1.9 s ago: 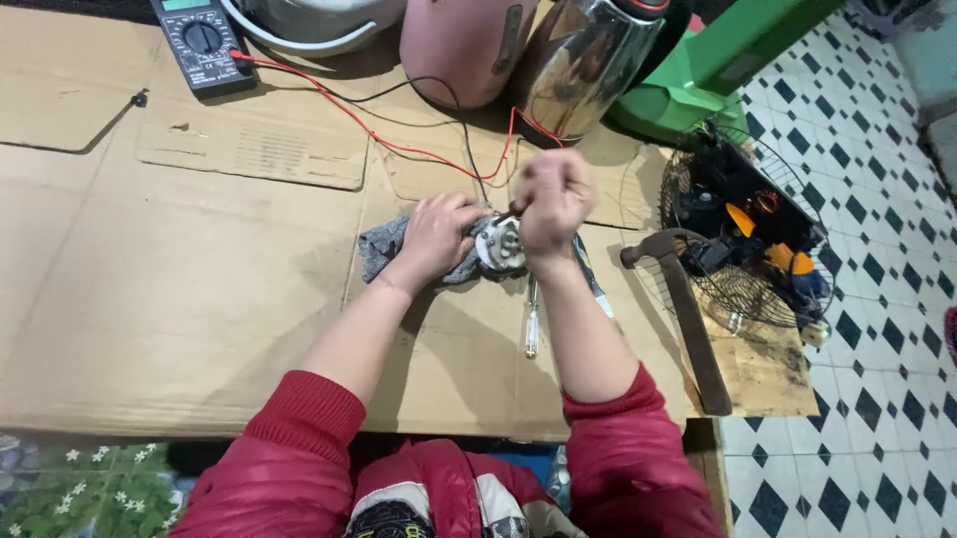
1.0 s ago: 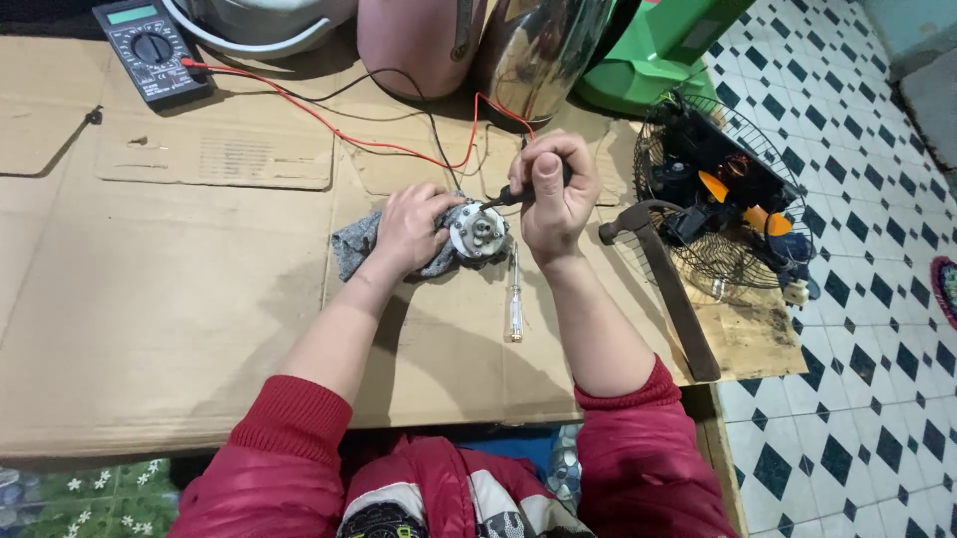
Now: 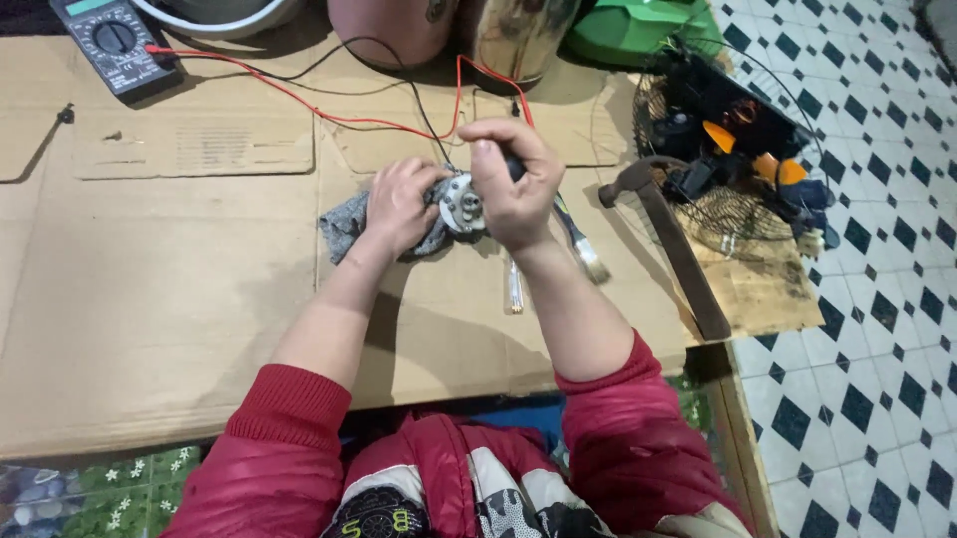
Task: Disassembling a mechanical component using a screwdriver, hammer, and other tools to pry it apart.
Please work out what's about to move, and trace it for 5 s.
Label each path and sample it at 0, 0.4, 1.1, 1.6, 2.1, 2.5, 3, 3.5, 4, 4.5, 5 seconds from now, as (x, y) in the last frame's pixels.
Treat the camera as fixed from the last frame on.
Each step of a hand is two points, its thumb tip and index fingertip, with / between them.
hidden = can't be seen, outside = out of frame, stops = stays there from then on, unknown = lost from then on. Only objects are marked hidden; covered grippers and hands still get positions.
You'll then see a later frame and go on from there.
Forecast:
black-handled screwdriver: (505, 170) (546, 216) (482, 160) (516, 147) (531, 227) (522, 233) (534, 236) (524, 218) (494, 190) (535, 232) (489, 195)
right hand: (479, 139)/(459, 132) (538, 213)/(532, 199) (455, 180)/(440, 191) (517, 89)/(506, 81) (539, 208)/(560, 183) (517, 212)/(556, 195) (539, 224)/(536, 214) (512, 202)/(511, 206) (470, 207)/(484, 216) (549, 208)/(559, 191) (459, 208)/(468, 209)

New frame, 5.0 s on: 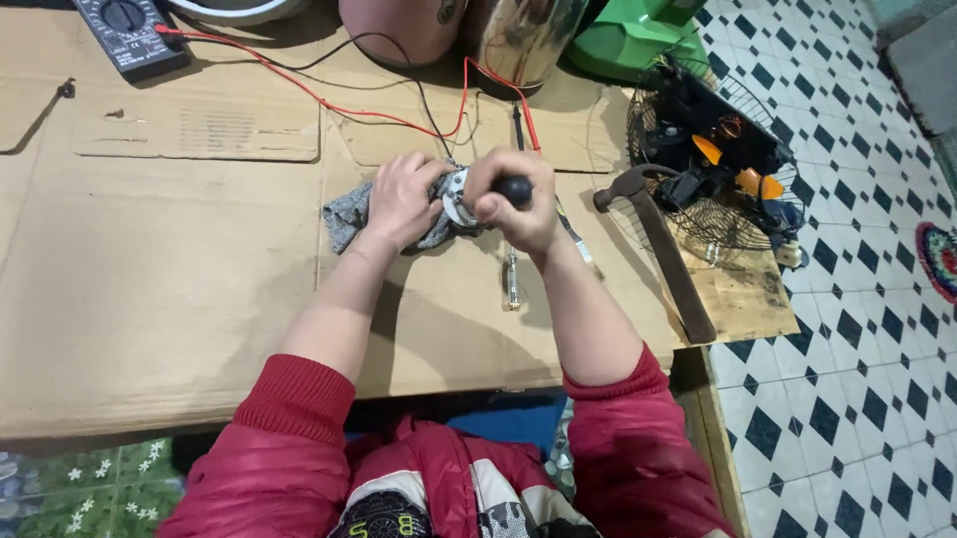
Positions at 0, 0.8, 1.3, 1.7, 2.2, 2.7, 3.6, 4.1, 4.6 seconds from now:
black-handled screwdriver: (499, 193) (432, 179) (580, 194) (565, 201) (540, 191) (486, 169) (507, 151) (484, 157) (474, 157)
left hand: (439, 205)/(451, 174) (444, 195)/(439, 184) (438, 206)/(450, 172) (434, 209)/(451, 175) (435, 205)/(454, 175) (462, 211)/(443, 194) (441, 205)/(456, 175) (441, 198)/(448, 192) (442, 202)/(436, 194)
right hand: (473, 202)/(477, 206) (395, 205)/(419, 202) (632, 171)/(604, 189) (572, 180)/(566, 192) (528, 221)/(535, 217) (460, 202)/(477, 199) (483, 176)/(493, 176) (466, 195)/(486, 188) (456, 196)/(474, 189)

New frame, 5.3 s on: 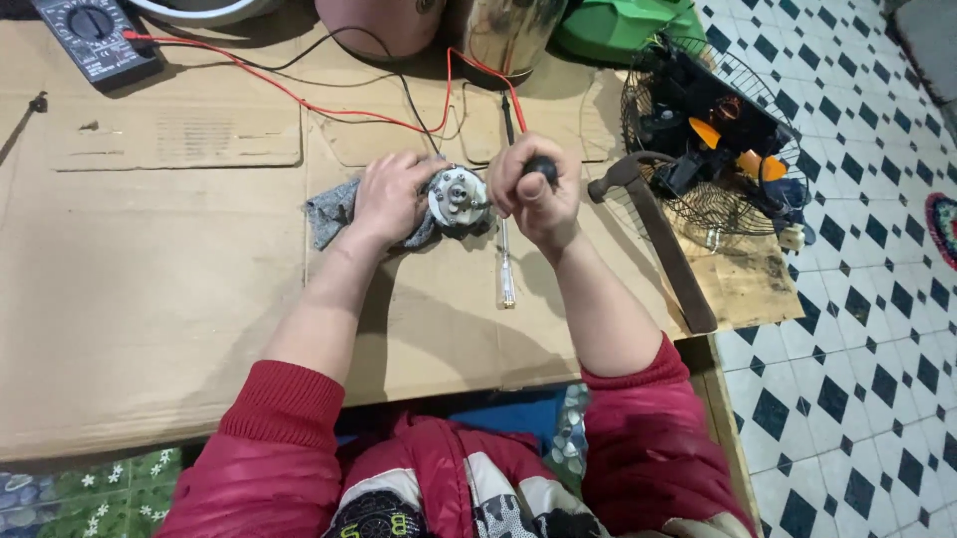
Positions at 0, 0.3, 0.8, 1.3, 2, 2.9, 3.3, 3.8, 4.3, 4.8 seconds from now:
black-handled screwdriver: (520, 181) (511, 175) (518, 176) (519, 177) (519, 216) (524, 212) (489, 177) (425, 168) (432, 153) (626, 259)
left hand: (428, 198)/(448, 168) (431, 199)/(448, 169) (431, 199)/(445, 168) (430, 202)/(448, 167) (426, 197)/(444, 165) (428, 199)/(443, 165) (428, 205)/(443, 169) (437, 185)/(419, 168) (427, 197)/(422, 174) (425, 199)/(439, 163)
right hand: (535, 181)/(509, 187) (517, 173)/(499, 180) (531, 164)/(507, 175) (492, 169)/(499, 177) (528, 217)/(505, 211) (531, 197)/(513, 202) (476, 196)/(463, 201) (390, 186)/(404, 192) (392, 152)/(398, 156) (611, 235)/(609, 251)

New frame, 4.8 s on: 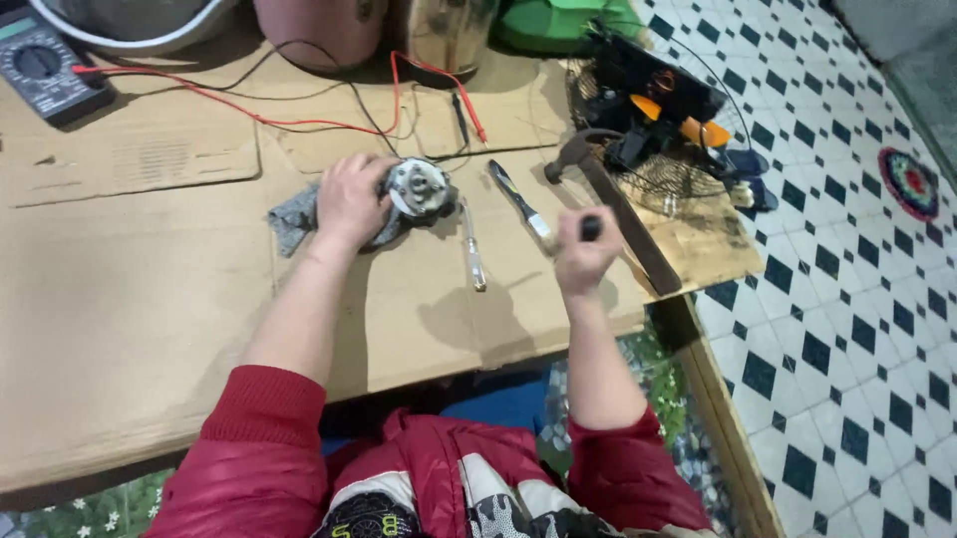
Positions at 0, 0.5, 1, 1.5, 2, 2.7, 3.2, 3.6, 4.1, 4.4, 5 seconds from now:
black-handled screwdriver: (588, 233) (535, 253) (519, 260) stops
small dark-handled paintbrush: (526, 209) (526, 209) (525, 199) (527, 205) (504, 160) (466, 150) (485, 183) (482, 186) (458, 208) (442, 197) (429, 150)
right hand: (566, 209)/(565, 224) (493, 244)/(506, 232) (527, 200)/(535, 189) (542, 222)/(530, 191) (480, 166)/(483, 152) (438, 152)/(440, 146) (468, 188)/(471, 190) (461, 195)/(472, 195) (443, 212)/(445, 214) (421, 201)/(424, 200) (407, 142)/(410, 147)

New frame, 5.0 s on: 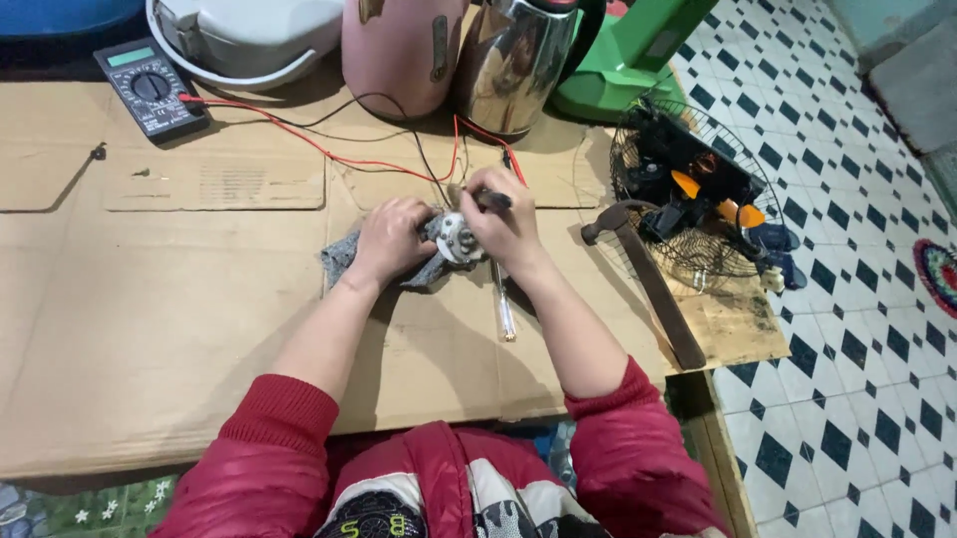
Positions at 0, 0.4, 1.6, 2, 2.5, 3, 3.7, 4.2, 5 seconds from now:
small dark-handled paintbrush: (481, 200) (464, 220) (519, 204) (546, 231) (551, 241) (540, 227) (484, 196) (500, 191) (443, 230)
right hand: (462, 191)/(465, 196) (444, 217)/(449, 221) (494, 198)/(499, 197) (535, 238)/(534, 229) (536, 242)/(536, 240) (530, 226)/(527, 220) (471, 199)/(478, 188) (482, 188)/(484, 187) (434, 231)/(432, 224)

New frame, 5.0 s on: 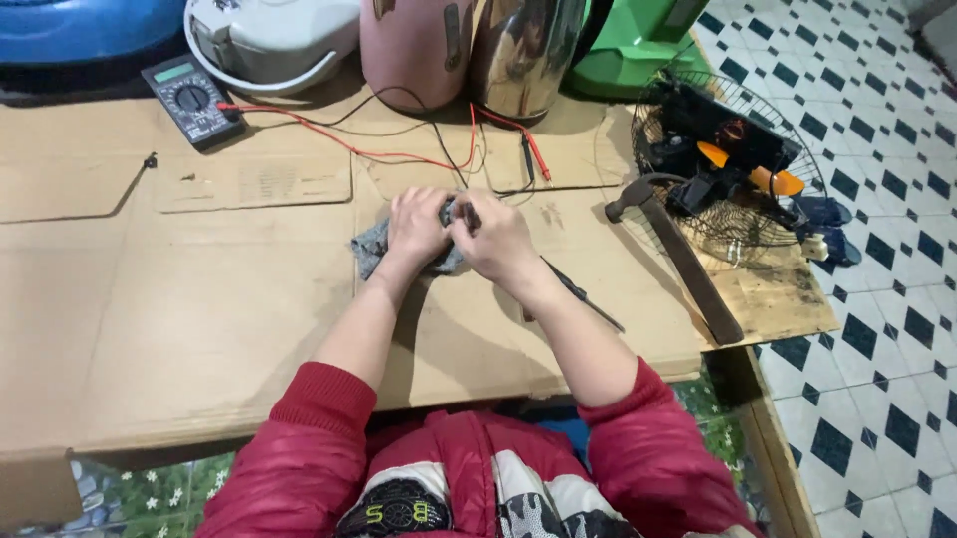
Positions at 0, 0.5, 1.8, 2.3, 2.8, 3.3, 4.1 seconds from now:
small dark-handled paintbrush: (464, 215) (477, 186) (609, 272) (589, 290) (534, 267) (560, 216) (495, 164)
right hand: (455, 217)/(453, 210) (472, 177)/(468, 175) (601, 265)/(599, 272) (576, 296)/(581, 292) (522, 269)/(524, 265) (547, 202)/(541, 204) (488, 162)/(480, 149)

